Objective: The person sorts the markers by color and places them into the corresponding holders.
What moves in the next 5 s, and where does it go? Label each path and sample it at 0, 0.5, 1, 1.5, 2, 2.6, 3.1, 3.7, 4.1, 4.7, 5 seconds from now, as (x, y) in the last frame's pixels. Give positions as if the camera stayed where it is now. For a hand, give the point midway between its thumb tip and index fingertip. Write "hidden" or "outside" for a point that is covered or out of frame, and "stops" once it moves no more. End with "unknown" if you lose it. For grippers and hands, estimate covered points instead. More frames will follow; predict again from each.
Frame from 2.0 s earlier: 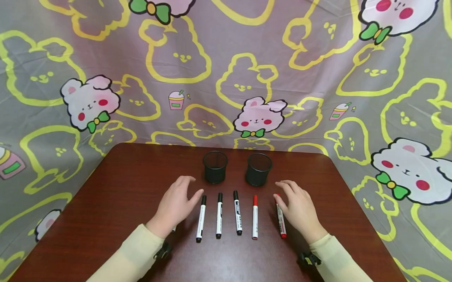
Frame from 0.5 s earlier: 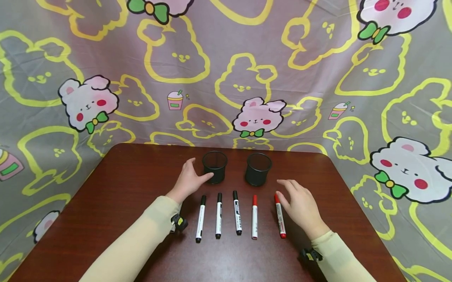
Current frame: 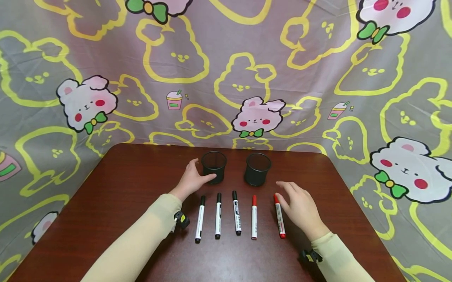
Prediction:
right hand: (277, 189) (276, 191) (277, 192) (278, 193) (278, 194) (277, 197) (278, 206) (278, 218) (277, 222) (278, 226) (278, 228)

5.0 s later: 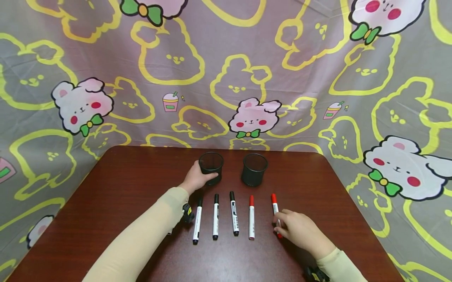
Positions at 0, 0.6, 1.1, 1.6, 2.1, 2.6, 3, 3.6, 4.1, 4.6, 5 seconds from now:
white marker with red cap and red end: (277, 215) (276, 215) (275, 215) (275, 215) (275, 214) (273, 209) (275, 207) (276, 205) (277, 202) (277, 200) (277, 199)
right hand: (275, 228) (275, 232) (274, 235) (274, 236) (275, 232) (270, 221) (272, 214) (276, 208) (277, 203) (278, 199) (279, 195)

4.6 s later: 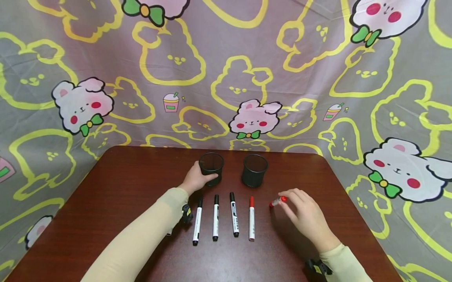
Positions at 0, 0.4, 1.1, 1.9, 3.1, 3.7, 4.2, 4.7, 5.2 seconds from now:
white marker with red cap and red end: (278, 201) (278, 200) (277, 198) (276, 195) (277, 195) (277, 189) (277, 185) (275, 182) (272, 177)
right hand: (279, 200) (280, 196) (278, 193) (277, 194) (282, 188) (284, 184) (285, 179) (284, 176) (282, 172)

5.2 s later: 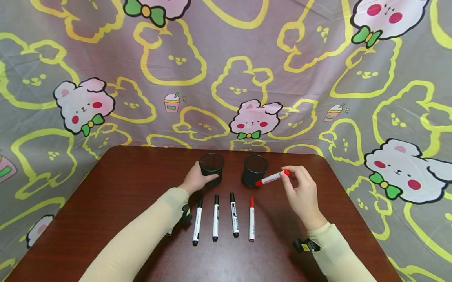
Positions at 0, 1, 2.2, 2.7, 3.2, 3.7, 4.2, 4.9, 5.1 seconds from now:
white marker with red cap and red end: (272, 178) (262, 170) (253, 159) (250, 157) (245, 156) (240, 155) (235, 157) (227, 159) (225, 160)
right hand: (282, 172) (271, 164) (262, 154) (258, 152) (253, 150) (247, 151) (242, 152) (234, 155) (232, 156)

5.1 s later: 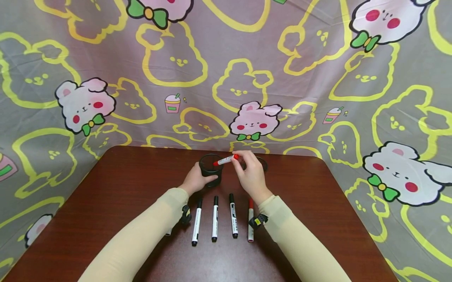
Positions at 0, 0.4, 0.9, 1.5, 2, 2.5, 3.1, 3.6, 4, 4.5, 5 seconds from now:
white marker with red cap and red end: (225, 161) (223, 163) (222, 164) (219, 164) (218, 166) (217, 167) stops
right hand: (232, 157) (229, 158) (226, 160) (222, 160) (221, 161) (219, 163) (218, 164) (218, 164) (218, 165) (221, 164) (224, 164)

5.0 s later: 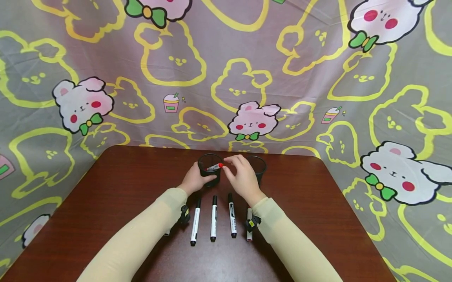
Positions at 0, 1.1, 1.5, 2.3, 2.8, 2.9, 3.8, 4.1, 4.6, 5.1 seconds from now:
right hand: (223, 164) (232, 172) (236, 174) (248, 186) (250, 199) (250, 201) (249, 218) (249, 224) (249, 232) (251, 236)

